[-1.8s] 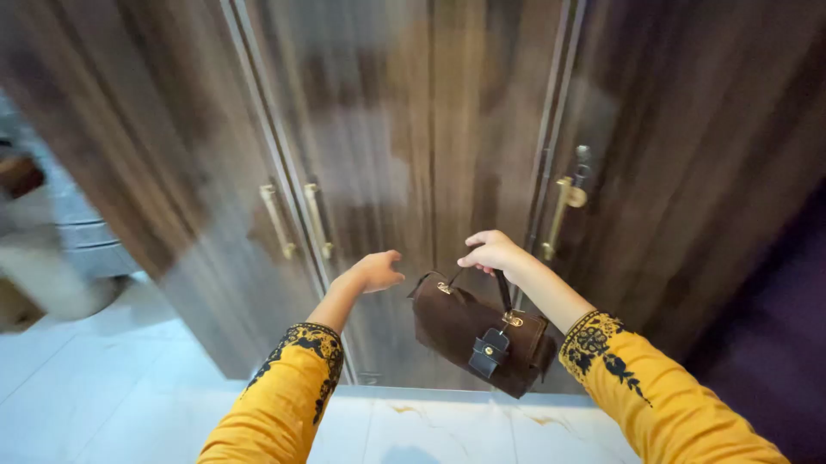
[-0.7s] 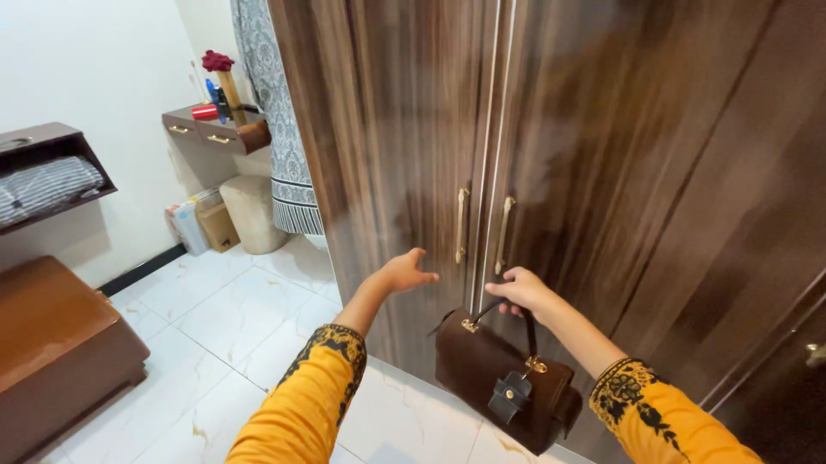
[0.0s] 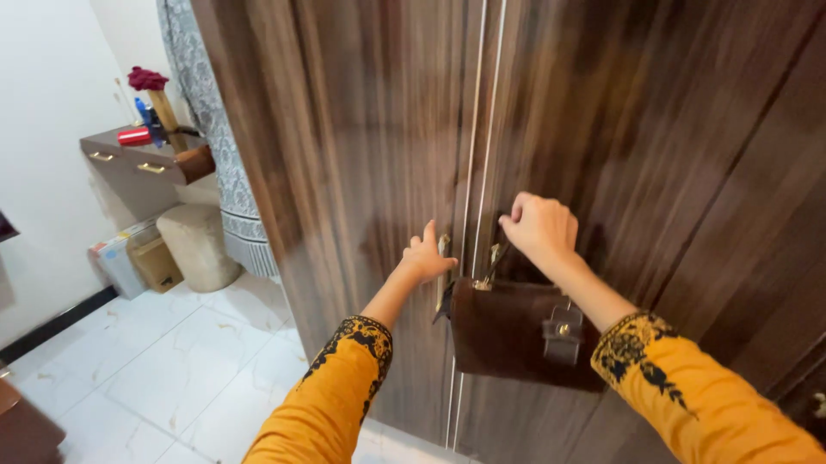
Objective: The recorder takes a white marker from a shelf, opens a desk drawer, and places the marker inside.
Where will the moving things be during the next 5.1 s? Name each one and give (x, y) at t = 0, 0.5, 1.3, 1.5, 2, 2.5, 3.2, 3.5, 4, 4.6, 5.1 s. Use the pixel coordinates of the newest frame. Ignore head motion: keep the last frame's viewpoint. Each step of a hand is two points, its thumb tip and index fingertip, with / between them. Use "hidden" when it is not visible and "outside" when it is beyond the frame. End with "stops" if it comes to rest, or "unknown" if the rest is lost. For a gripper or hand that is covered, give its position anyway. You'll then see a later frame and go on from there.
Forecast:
brown handbag: (527, 333) (536, 296) (527, 296) (527, 297) (528, 298) (519, 339) (464, 423) (452, 425) (422, 423) (386, 389) (430, 265)
wooden wardrobe door with gold handle: (355, 213) (348, 186) (343, 182) (342, 179) (338, 175) (321, 222) (282, 302) (239, 327) (122, 263) stops
left hand: (456, 264)/(430, 218) (459, 237)/(429, 221) (456, 249)/(437, 244) (463, 253)/(437, 246) (466, 247)/(438, 244) (422, 293)/(391, 291) (342, 358)/(311, 387) (339, 379)/(336, 394) (373, 352)/(373, 359) (373, 335)/(370, 342) (379, 274)/(377, 276)
right hand: (502, 220)/(518, 219) (520, 182)/(538, 187) (518, 182)/(533, 181) (518, 182)/(532, 181) (518, 183)/(533, 184) (495, 229)/(510, 227) (439, 328)/(458, 338) (424, 343)/(441, 351) (410, 354)/(415, 358) (406, 328)/(404, 327) (433, 195)/(432, 192)

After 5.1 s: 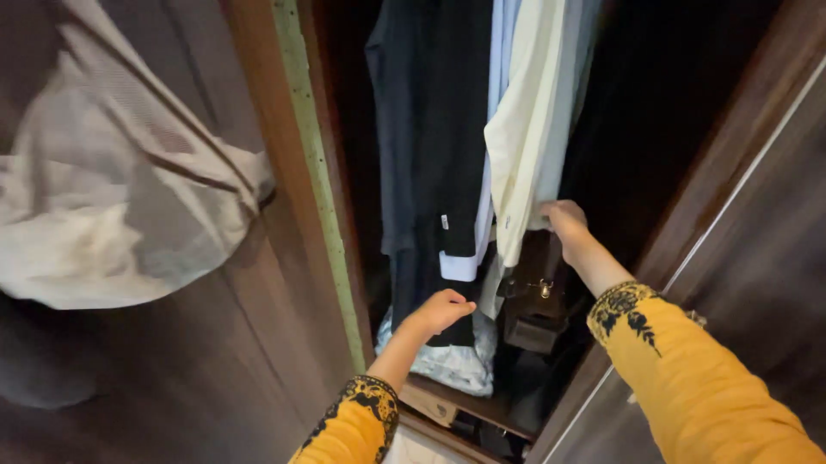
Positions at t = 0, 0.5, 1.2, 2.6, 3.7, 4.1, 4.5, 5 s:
wooden wardrobe door with gold handle: (155, 277) (155, 277) (155, 277) (155, 277) (155, 277) (155, 277) (155, 277) (179, 283)
left hand: (474, 306)/(466, 305) (471, 307)/(455, 297) (507, 317)/(495, 307) (539, 283)/(525, 259) (464, 304)/(456, 277) (363, 321)/(353, 308) (233, 338)/(216, 328) (64, 361)/(5, 371)
right hand: (548, 209)/(545, 205) (536, 245)/(542, 237) (558, 310)/(561, 311) (620, 218)/(616, 221) (457, 281)/(455, 282) (368, 304)/(365, 306) (234, 339)/(231, 327) (65, 380)/(49, 364)

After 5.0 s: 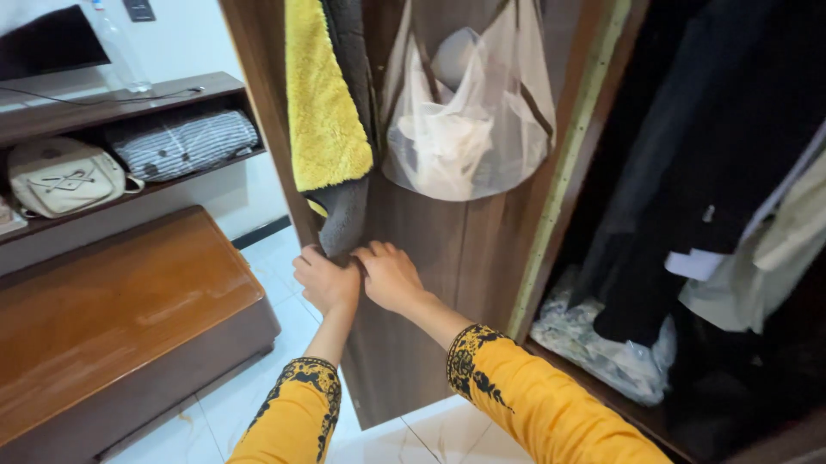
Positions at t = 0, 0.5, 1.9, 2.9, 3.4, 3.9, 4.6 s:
wooden wardrobe door with gold handle: (413, 219) (421, 212) (546, 321) (808, 272) outside (789, 239) outside
left hand: (352, 258)/(317, 254) (347, 231)/(272, 205) (465, 363)/(446, 351) outside outside outside outside
right hand: (368, 271)/(357, 256) (358, 269)/(349, 245) outside outside outside outside outside

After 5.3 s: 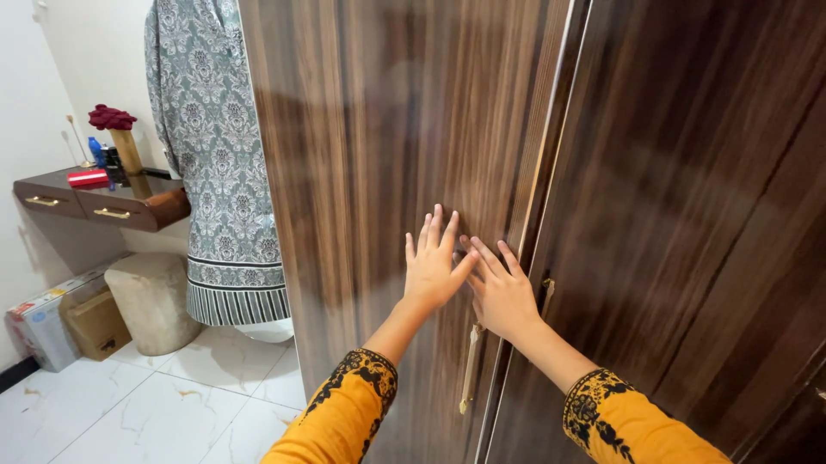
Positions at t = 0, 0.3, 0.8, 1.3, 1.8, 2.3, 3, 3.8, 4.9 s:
wooden wardrobe door with gold handle: (400, 219) (395, 221) (396, 221) (417, 194) (424, 126) (418, 124) (415, 126) stops
left hand: (475, 255)/(452, 213) (472, 262)/(454, 219) (472, 264)/(459, 223) (479, 181)/(466, 138) (484, 95)/(503, 45) (500, 116)/(502, 56) (501, 117)/(500, 64) stops
right hand: (479, 296)/(462, 259) (480, 296)/(466, 258) (492, 294)/(474, 260) (495, 224)/(488, 192) (508, 125)/(518, 72) (507, 125)/(520, 72) (513, 143)/(524, 95) (512, 145)/(521, 98) (508, 149)/(524, 99)

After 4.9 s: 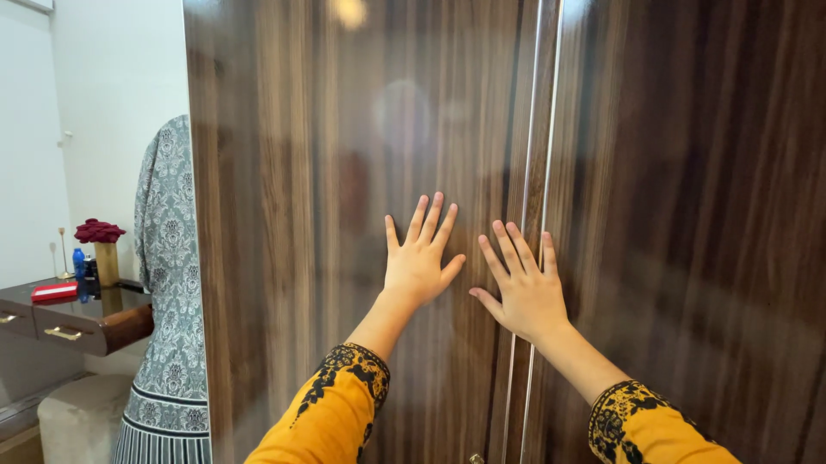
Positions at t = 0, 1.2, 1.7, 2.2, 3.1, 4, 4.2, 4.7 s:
wooden wardrobe door with gold handle: (361, 271) (360, 289) (383, 285) (405, 297) (125, 408) stops
left hand: (461, 260)/(452, 204) (442, 273)/(425, 246) (454, 310)/(447, 258) (466, 319)/(438, 261) (313, 379)/(288, 359) outside outside outside
right hand: (471, 292)/(484, 236) (469, 302)/(482, 252) (477, 320)/(490, 267) (470, 316)/(486, 270) (364, 376)/(403, 337) outside/(122, 425) outside/(98, 414) outside/(38, 404)

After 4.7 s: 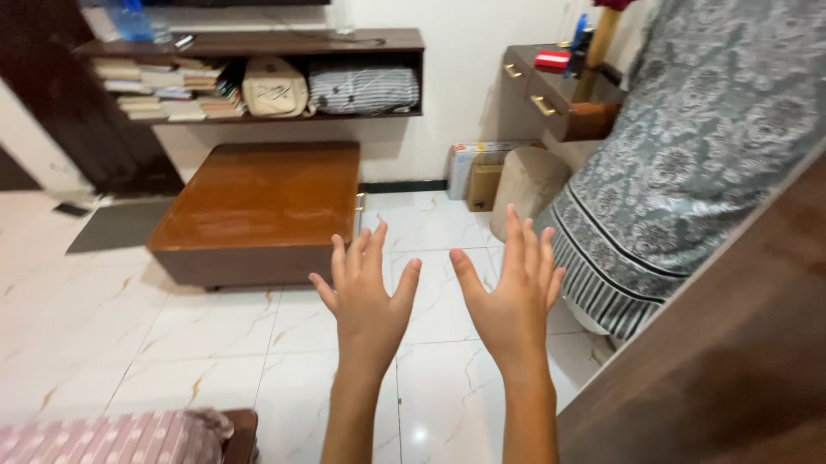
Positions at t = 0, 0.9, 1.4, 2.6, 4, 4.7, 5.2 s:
left hand: (417, 266)/(383, 227) (269, 202)/(240, 187) (231, 192)/(204, 185) (169, 127)/(143, 127) (127, 112)/(106, 114) (90, 100)/(68, 99) (40, 107)/(21, 107)
right hand: (452, 257)/(510, 208) (318, 200)/(348, 166) (286, 184)/(309, 155) (225, 123)/(234, 102) (171, 99)/(176, 87) (130, 94)/(135, 82) (82, 100)/(90, 88)

